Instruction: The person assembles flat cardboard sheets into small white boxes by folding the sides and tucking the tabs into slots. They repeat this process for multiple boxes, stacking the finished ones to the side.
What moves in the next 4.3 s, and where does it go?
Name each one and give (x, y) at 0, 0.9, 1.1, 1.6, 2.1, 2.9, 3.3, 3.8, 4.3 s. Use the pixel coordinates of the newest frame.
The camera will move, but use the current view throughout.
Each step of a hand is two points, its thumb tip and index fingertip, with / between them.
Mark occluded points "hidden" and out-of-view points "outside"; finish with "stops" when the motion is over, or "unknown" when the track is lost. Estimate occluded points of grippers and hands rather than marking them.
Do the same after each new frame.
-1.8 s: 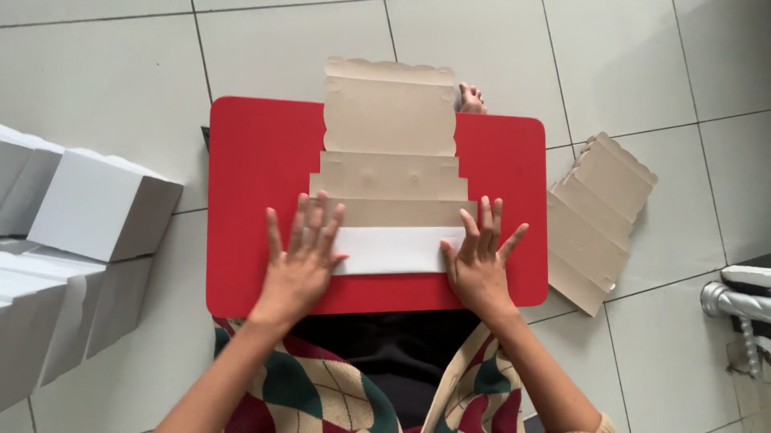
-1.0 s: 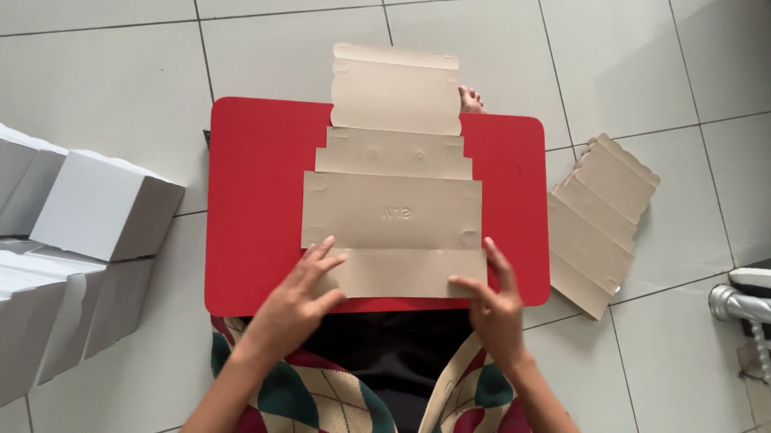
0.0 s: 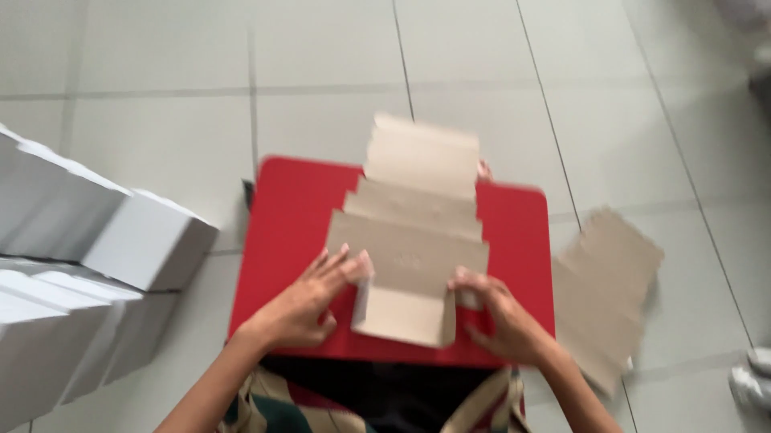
white and brown cardboard box blank: (412, 235) (413, 257) (419, 235) (409, 239) (407, 241) (402, 231) (398, 251) (394, 251) (410, 247)
left hand: (326, 315)/(366, 263) (356, 321)/(354, 257) (365, 240)/(334, 193) (415, 273)/(402, 234) (413, 276)/(406, 235) (337, 270)/(328, 265) (320, 256)/(310, 250) (350, 294)/(319, 243) (352, 278)/(320, 244)
right hand: (472, 323)/(456, 285) (504, 298)/(509, 281) (490, 245)/(501, 225) (473, 244)/(496, 227) (433, 263)/(437, 234) (510, 268)/(521, 275) (495, 277)/(506, 262) (455, 288)/(475, 255) (488, 270)/(495, 251)

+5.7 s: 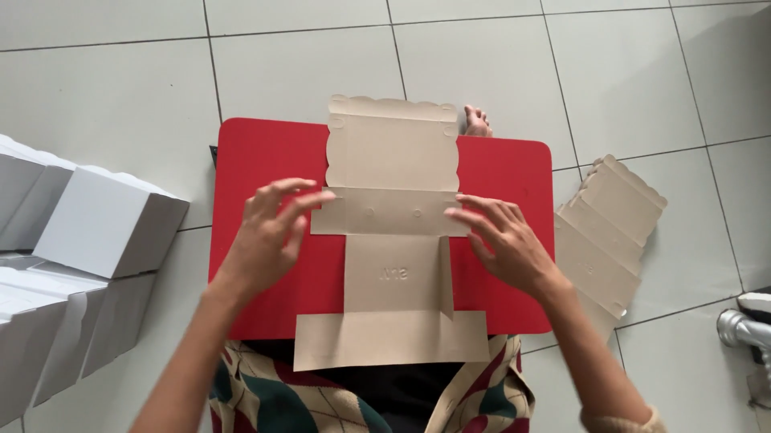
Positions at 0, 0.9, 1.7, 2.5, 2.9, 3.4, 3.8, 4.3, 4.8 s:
white and brown cardboard box blank: (393, 235) (406, 165) (385, 163) (396, 171) (418, 278) (408, 259) (391, 248) (388, 255) (378, 259)
left hand: (299, 222)/(328, 199) (334, 216)/(318, 211) (394, 226)/(381, 184) (334, 235)/(316, 225) (298, 235)/(306, 263) (346, 210)/(320, 215) (334, 228)/(304, 185) (373, 217)/(354, 189) (343, 238)/(340, 207)
right hand: (470, 233)/(448, 212) (461, 250)/(483, 211) (402, 216)/(410, 190) (485, 212)/(508, 186) (512, 235)/(499, 251) (454, 215)/(467, 199) (456, 225)/(470, 214) (398, 234)/(407, 229) (439, 235)/(440, 211)

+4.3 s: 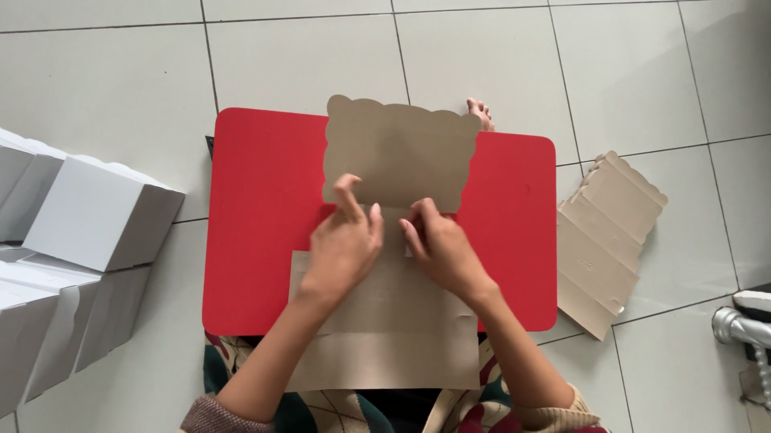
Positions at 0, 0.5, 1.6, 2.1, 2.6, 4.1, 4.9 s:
white and brown cardboard box blank: (390, 250) (380, 254) (393, 267) (395, 275) (393, 279) (393, 273) (392, 272)
left hand: (375, 212)/(356, 183) (344, 232)/(342, 201) (377, 137)/(381, 122) (380, 175)/(392, 161) (353, 165)/(349, 145) (371, 184)/(369, 184) (349, 178)/(333, 143)
right hand: (401, 229)/(410, 224) (442, 230)/(443, 206) (439, 148)/(440, 126) (439, 179)/(432, 166) (459, 186)/(463, 158) (430, 174)/(440, 183) (454, 191)/(466, 159)

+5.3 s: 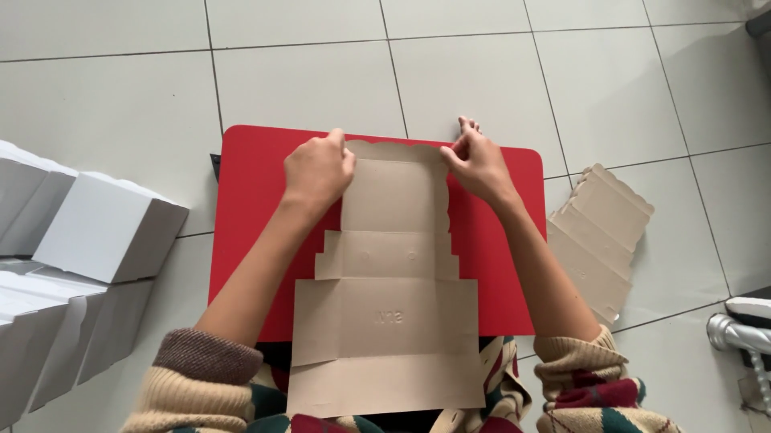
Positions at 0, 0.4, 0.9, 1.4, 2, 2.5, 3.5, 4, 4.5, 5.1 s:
white and brown cardboard box blank: (388, 279) (387, 280) (388, 279) (387, 287) (386, 291) (384, 289) (379, 199) (398, 172) (396, 151) (360, 160)
left hand: (343, 155)/(337, 154) (371, 153)/(362, 158) (358, 160)/(357, 133) (350, 172)/(354, 171) (343, 188)/(358, 175) (351, 181)/(355, 164) (418, 303)/(416, 306) (402, 255)/(404, 252) (408, 227)/(413, 202) (411, 193)/(389, 203)
right hand: (440, 154)/(451, 156) (409, 151)/(424, 150) (433, 169)/(429, 137) (450, 182)/(434, 176) (421, 205)/(412, 177) (444, 291)/(451, 267) (446, 239)/(445, 229) (452, 229)/(459, 216) (441, 223)/(448, 213) (431, 228)/(432, 219)

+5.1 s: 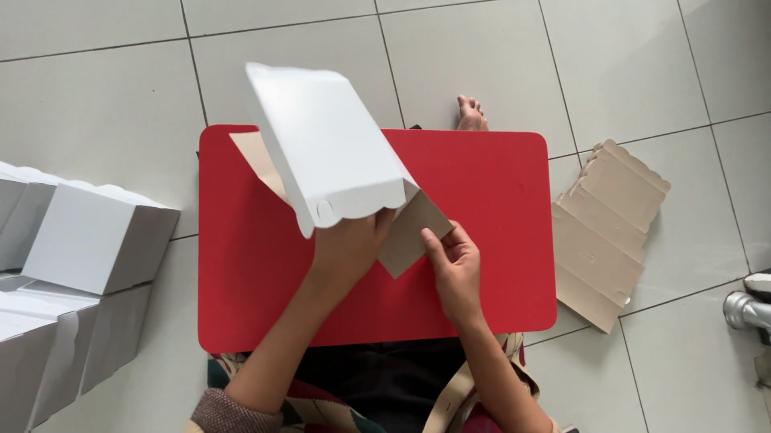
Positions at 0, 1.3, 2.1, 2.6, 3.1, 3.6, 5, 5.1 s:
white and brown cardboard box blank: (341, 162) (349, 164) (349, 163) (363, 158) (369, 158) (358, 157) (351, 153) (350, 154)
left hand: (398, 195)/(376, 207) (400, 218)/(402, 198) (397, 216)/(398, 180) (439, 246)/(418, 187) (402, 239)/(387, 224) (378, 222)/(374, 227) (413, 246)/(407, 208) (409, 246)/(403, 212)
right hand: (422, 232)/(424, 220) (429, 204)/(442, 219) (430, 197)/(424, 202) (401, 234)/(415, 228) (413, 235)/(414, 227) (405, 239)/(401, 242) (404, 222)/(408, 222) (404, 222)/(405, 221)

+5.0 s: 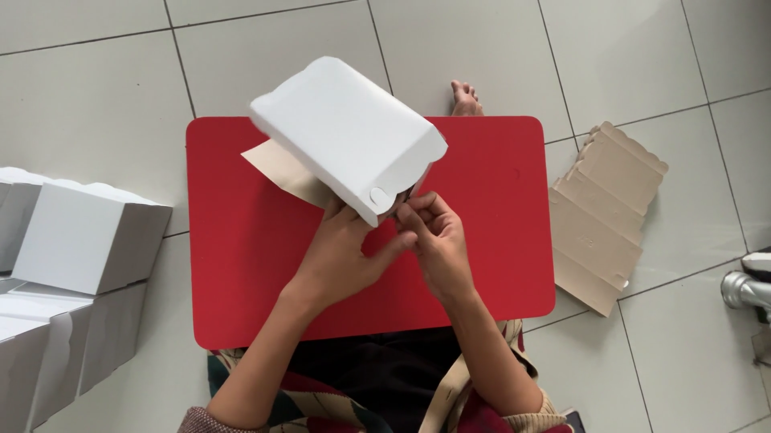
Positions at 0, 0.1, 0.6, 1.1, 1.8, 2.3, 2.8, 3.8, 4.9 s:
white and brown cardboard box blank: (346, 142) (345, 143) (341, 134) (408, 150) (381, 181) (368, 197) (363, 183) (363, 186) (350, 165)
left hand: (411, 234)/(404, 197) (408, 235)/(400, 200) (371, 190)/(373, 172) (403, 199)/(415, 193) (419, 247)/(426, 178) (394, 193)/(361, 148) (392, 226)/(385, 217) (426, 299)/(400, 207) (389, 213)/(394, 207)
right hand: (402, 211)/(406, 211) (401, 211)/(403, 210) (429, 202)/(422, 184) (404, 267)/(474, 184) (449, 254)/(507, 170) (414, 248)/(430, 202) (445, 228)/(444, 183) (450, 226)/(457, 217) (420, 224)/(419, 228)

